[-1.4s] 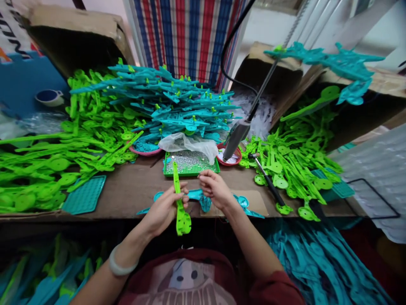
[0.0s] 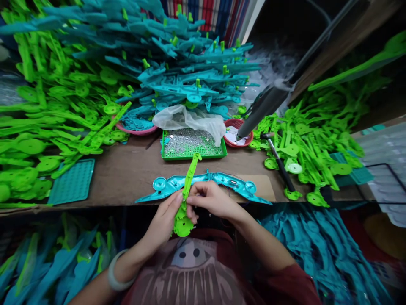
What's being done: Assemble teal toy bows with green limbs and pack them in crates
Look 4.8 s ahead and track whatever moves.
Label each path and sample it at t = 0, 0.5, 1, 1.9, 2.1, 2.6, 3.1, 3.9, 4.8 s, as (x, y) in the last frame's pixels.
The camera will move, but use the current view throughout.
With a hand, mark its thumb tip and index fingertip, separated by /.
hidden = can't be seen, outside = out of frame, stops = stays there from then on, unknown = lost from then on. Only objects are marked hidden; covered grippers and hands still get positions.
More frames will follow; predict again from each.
green limb half with hollow inner side: (187, 191) (188, 188) (167, 170) (185, 180) (188, 185) (196, 191) (194, 180) (194, 177) (197, 177)
left hand: (185, 195)/(193, 196) (188, 198)/(194, 196) (170, 174)/(176, 169) (185, 192)/(189, 168) (188, 195)/(188, 168) (202, 199)/(200, 174) (198, 186)/(199, 167) (196, 183)/(201, 171) (195, 188)/(200, 169)
right hand: (184, 199)/(193, 203) (184, 202)/(193, 204) (194, 185)/(193, 171) (208, 184)/(195, 180) (211, 180)/(196, 182) (208, 177)/(205, 184) (206, 175)/(202, 180) (200, 175)/(199, 178) (201, 179)/(200, 182)

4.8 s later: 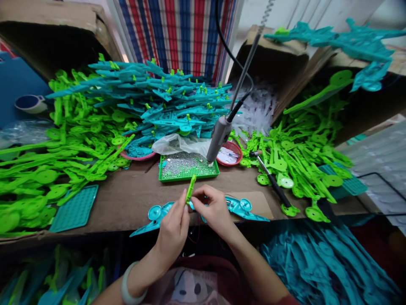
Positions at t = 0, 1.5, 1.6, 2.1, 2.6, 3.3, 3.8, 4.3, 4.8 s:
green limb half with hollow inner side: (188, 197) (184, 205) (185, 207) (184, 204) (133, 191) (125, 197) (114, 201) (122, 213) (137, 208)
teal toy bow body: (202, 208) (202, 208) (202, 208) (202, 208) (202, 208) (194, 203) (201, 200) stops
left hand: (186, 207)/(190, 188) (183, 211)/(190, 196) (183, 210)/(190, 196) (180, 214)/(185, 206) (141, 199)/(142, 195) (136, 197)/(136, 199) (130, 198)/(128, 200) (137, 212)/(138, 213) (144, 209)/(145, 212)
right hand: (192, 198)/(191, 201) (189, 206)/(186, 206) (190, 206)/(187, 206) (183, 204)/(181, 199) (147, 189)/(147, 180) (198, 219)/(192, 205) (237, 177)/(236, 175) (156, 226)/(149, 205) (162, 214)/(158, 208)

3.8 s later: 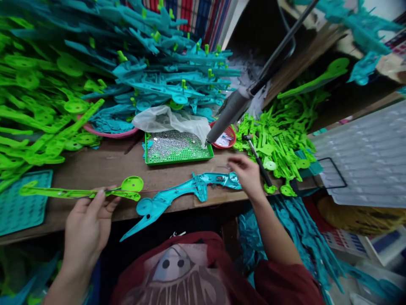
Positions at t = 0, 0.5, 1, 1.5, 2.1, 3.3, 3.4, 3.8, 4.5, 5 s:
green limb half with hollow inner side: (82, 194) (100, 207) (118, 198) (122, 199) (119, 194) (122, 190) (121, 190) (122, 191) (128, 194) (129, 195)
left hand: (107, 187)/(104, 190) (121, 204)/(120, 204) (129, 199)/(130, 201) (125, 208)/(122, 204) (133, 207)/(137, 201) (143, 201)/(147, 202) (142, 200)/(145, 203) (153, 206)/(149, 203) (163, 203)/(168, 196) (168, 205)/(170, 199)
right hand: (233, 160)/(231, 158) (148, 216)/(136, 195) (154, 203)/(147, 196) (141, 221)/(140, 202) (146, 200)/(144, 205) (157, 195)/(158, 200) (153, 199)/(156, 202) (168, 196)/(165, 199) (176, 190)/(174, 194) (176, 189)/(175, 194)

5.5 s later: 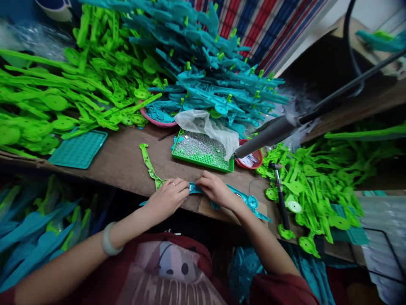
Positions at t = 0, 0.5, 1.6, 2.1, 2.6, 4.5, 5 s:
translucent plastic blade insert: hidden hidden hidden hidden (237, 217) (137, 171) (137, 171)
left hand: (186, 197)/(187, 196) (188, 195)/(189, 194) (189, 190)/(194, 194) (196, 202)/(200, 201) (211, 225)/(213, 209) outside (61, 122)/(99, 121)
right hand: (199, 185)/(196, 189) (198, 186)/(197, 190) (251, 169)/(245, 170) unknown

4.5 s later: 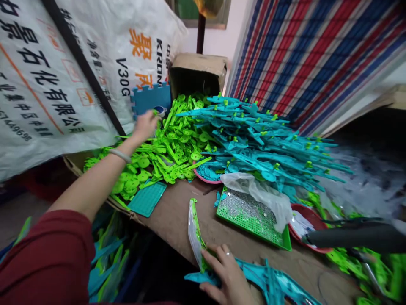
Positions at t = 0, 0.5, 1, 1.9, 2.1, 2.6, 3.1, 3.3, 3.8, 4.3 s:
green limb cover half: hidden (182, 248) (214, 230) (202, 238) (203, 240) (203, 246) (201, 240) (201, 235) (208, 233) (208, 233)
gray hanging electric screwdriver: (358, 236) (358, 236) (358, 236) (358, 236) (358, 236) (358, 236) (358, 236) (358, 236) (360, 236) (311, 209)
left hand: (159, 119)/(160, 117) (167, 202)/(183, 197) (193, 233)/(193, 217) (199, 281)/(207, 258) (198, 285)/(207, 260) (199, 279)/(208, 261) (208, 279)/(213, 258) (207, 283)/(214, 260) (259, 237)/(262, 226) (256, 219)/(261, 206)
right hand: (202, 290)/(199, 253) outside/(180, 272) (216, 279)/(210, 252) (205, 273)/(204, 264) (201, 199)/(207, 218) (183, 212)/(194, 230) (251, 238)/(246, 267) outside (320, 243)/(317, 225) (283, 208)/(286, 200)

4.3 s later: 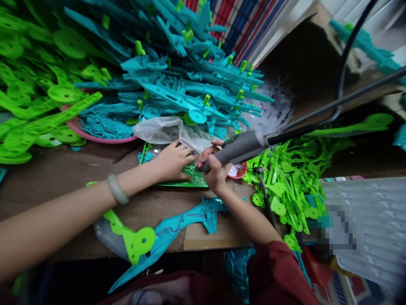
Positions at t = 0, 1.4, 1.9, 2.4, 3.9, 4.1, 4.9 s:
gray hanging electric screwdriver: (236, 150) (245, 207) hidden hidden hidden hidden (226, 151)
left hand: (189, 171)/(193, 156) (143, 243)/(156, 232) (137, 248)/(154, 234) (140, 246)/(156, 235) (138, 255)/(148, 251) (136, 254)/(152, 243) (134, 251)/(153, 236)
right hand: (209, 155)/(214, 145) (200, 206)/(203, 179) unknown

